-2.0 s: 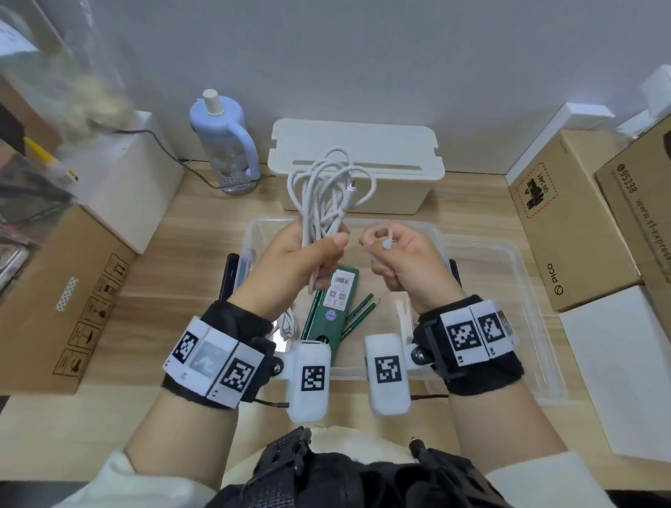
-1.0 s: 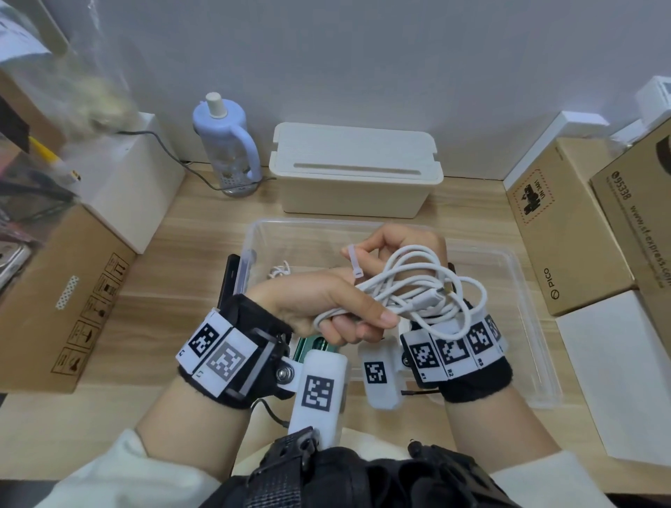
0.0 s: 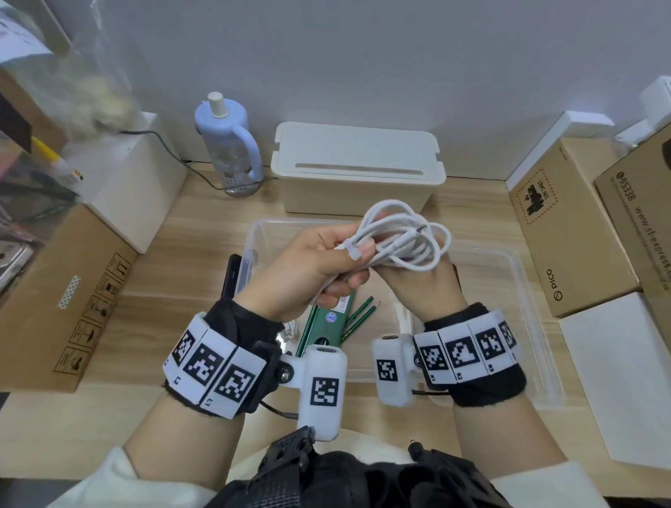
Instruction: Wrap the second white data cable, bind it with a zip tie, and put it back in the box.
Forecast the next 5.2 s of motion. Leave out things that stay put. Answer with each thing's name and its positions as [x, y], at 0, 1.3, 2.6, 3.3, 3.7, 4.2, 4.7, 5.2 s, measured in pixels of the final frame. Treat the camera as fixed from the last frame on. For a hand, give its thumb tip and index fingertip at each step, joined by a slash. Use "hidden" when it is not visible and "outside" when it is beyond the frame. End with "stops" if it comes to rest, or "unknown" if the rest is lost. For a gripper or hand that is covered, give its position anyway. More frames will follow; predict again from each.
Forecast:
coiled white data cable: [393, 241] [352, 207] [351, 201] [357, 195] [360, 197] [363, 201] [358, 201] [343, 201]
white zip tie: [354, 251] [331, 225] [351, 207] [357, 209] [364, 217] [364, 222] [359, 224] [355, 227]
left hand: [370, 246]/[392, 242] [345, 238]/[366, 237] [342, 202]/[346, 212] [349, 207]/[354, 218] [363, 212]/[361, 227] [366, 219]/[360, 236] [366, 229]/[364, 238] [359, 227]/[348, 231]
right hand: [356, 256]/[361, 253] [336, 245]/[345, 212] [395, 216]/[395, 223] [378, 206]/[390, 213] [380, 217]/[384, 220] [375, 224]/[377, 224] [348, 224]/[371, 224] [369, 220]/[382, 252]

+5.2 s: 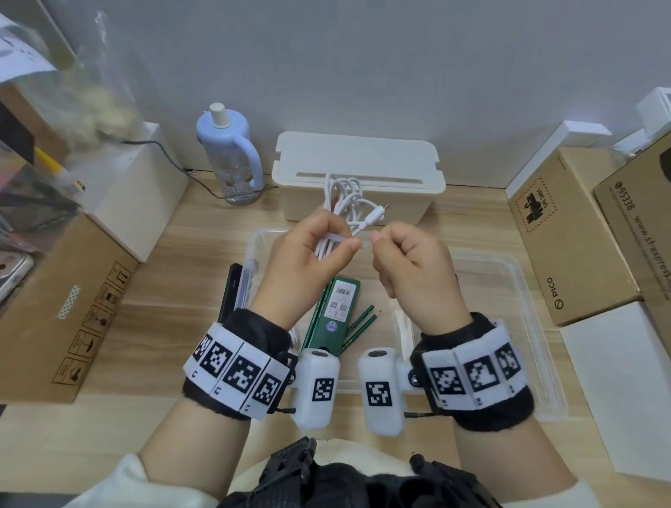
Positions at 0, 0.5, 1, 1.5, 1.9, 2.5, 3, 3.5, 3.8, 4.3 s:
coiled white data cable: [344, 213] [340, 214] [338, 216] [359, 227] [345, 231] [346, 217] [372, 218] [376, 220] [376, 215] [373, 220]
white zip tie: [356, 239] [359, 243] [320, 242] [348, 237] [356, 233] [348, 233] [353, 235] stops
left hand: [360, 239]/[349, 242] [343, 239]/[318, 187] [344, 252]/[338, 226] [367, 257]/[362, 223] [343, 239]/[347, 211] [329, 218]/[369, 225] [362, 248]/[358, 219] [369, 253]/[360, 218] [358, 244]/[355, 210] [347, 244]/[356, 215]
right hand: [370, 232]/[383, 264] [387, 233]/[404, 265] [327, 264]/[324, 222] [358, 245]/[350, 275] [375, 232]/[362, 252] [372, 226]/[372, 236] [373, 244]/[381, 248] [372, 241]/[370, 235] [370, 242]/[361, 230] [377, 237]/[367, 229]

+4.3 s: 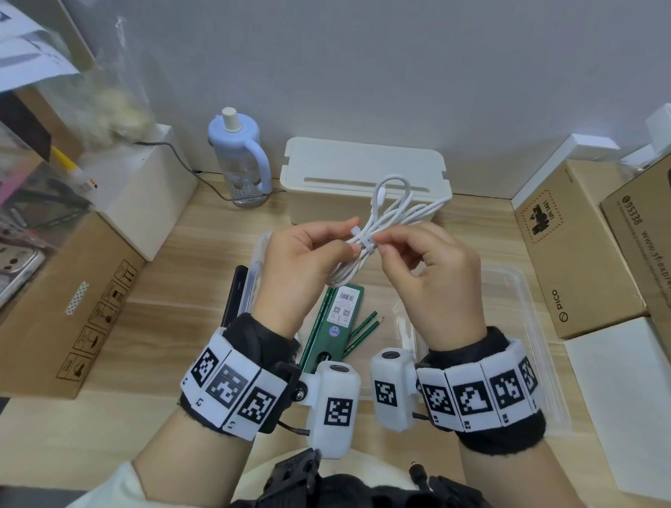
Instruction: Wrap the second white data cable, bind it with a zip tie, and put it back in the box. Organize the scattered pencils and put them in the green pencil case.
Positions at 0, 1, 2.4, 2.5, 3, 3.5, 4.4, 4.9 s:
coiled white data cable: [380, 227] [387, 230] [298, 297] stops
green pencil case: [338, 325] [338, 325] [338, 325] [338, 325] [347, 312] [343, 308] [297, 248] [270, 245]
pair of green pencils: [362, 332] [362, 332] [362, 332] [362, 332] [362, 332] [356, 339] [384, 247] [386, 249]
pair of green pencils: [317, 328] [317, 328] [317, 328] hidden hidden hidden [299, 301] [289, 294]
left hand: [354, 250]/[364, 222] [367, 250]/[378, 227] [334, 267]/[345, 259] [351, 291]/[358, 291] [351, 314]/[335, 298] [357, 322]/[345, 310] [261, 216]/[281, 226] [236, 220]/[251, 228]
right hand: [384, 244]/[374, 235] [384, 239]/[398, 213] [345, 289]/[337, 286] [364, 294]/[356, 285] [368, 317]/[368, 315] [364, 311]/[363, 315] [435, 263]/[426, 267] [444, 270]/[439, 294]

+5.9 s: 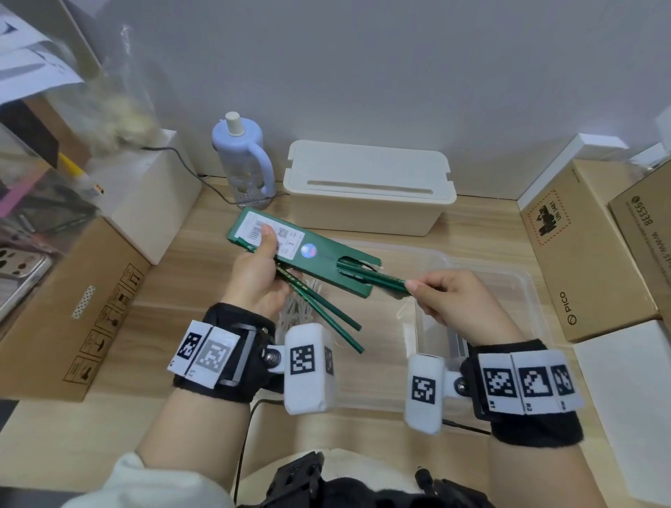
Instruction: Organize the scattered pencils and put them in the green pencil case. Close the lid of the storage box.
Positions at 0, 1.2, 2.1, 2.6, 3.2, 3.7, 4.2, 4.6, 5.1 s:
green pencil case: [304, 251] [324, 242] [300, 250] [327, 243] [326, 245] [319, 228] [334, 238] [348, 268] [338, 324]
pair of green pencils: [375, 278] [376, 248] hidden hidden hidden hidden hidden hidden hidden
pair of green pencils: [318, 305] [335, 283] [386, 275] [390, 227] [388, 261] [373, 222] [385, 238] hidden hidden
left hand: [269, 225]/[286, 231] [295, 230]/[300, 235] [274, 224]/[280, 226] [293, 226]/[303, 227] [291, 223]/[301, 223] [285, 221]/[293, 217] [301, 223]/[312, 225] [332, 233]/[339, 239] [267, 266]/[250, 254]
right hand: [403, 279]/[399, 292] [349, 306]/[367, 314] [401, 279]/[398, 277] [404, 250]/[408, 254] [407, 252]/[395, 223] [359, 267]/[396, 199] [423, 245]/[408, 236] [368, 303]/[365, 279] [342, 366]/[343, 354]

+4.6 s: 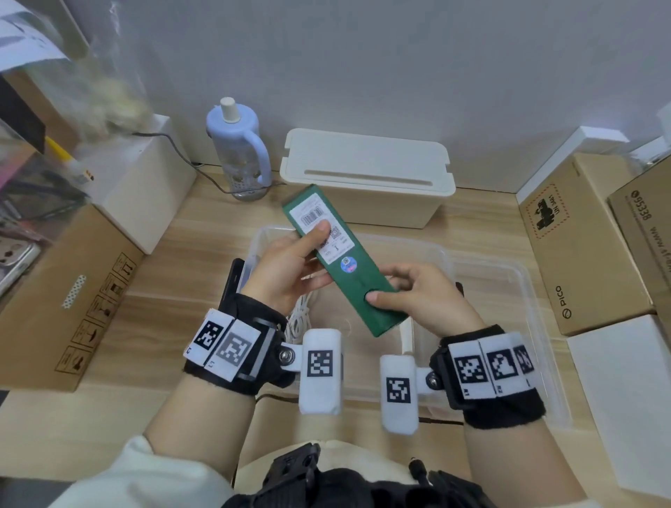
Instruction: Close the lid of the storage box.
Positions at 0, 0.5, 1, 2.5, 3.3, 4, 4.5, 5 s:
green pencil case: [345, 260] [334, 316] [350, 328] [366, 307] stops
clear plastic lid: [493, 335] [493, 335] [493, 335] [535, 272] [346, 289] [366, 280] stops
clear storage box with black latches: [348, 312] [348, 312] [348, 312] [342, 306] [346, 312] [366, 292] stops
left hand: [329, 224]/[336, 231] [263, 257]/[246, 245] [261, 255]/[258, 253] [475, 331]/[481, 301] [252, 275]/[265, 258] [279, 289]/[277, 264] [276, 298]/[258, 282] [278, 287]/[260, 279]
right hand: [365, 296]/[362, 272] [338, 358]/[339, 346] [358, 345]/[372, 351] [572, 318]/[580, 320] [413, 329]/[419, 305] [459, 283]/[463, 265] [453, 316]/[479, 286] [441, 302]/[466, 294]

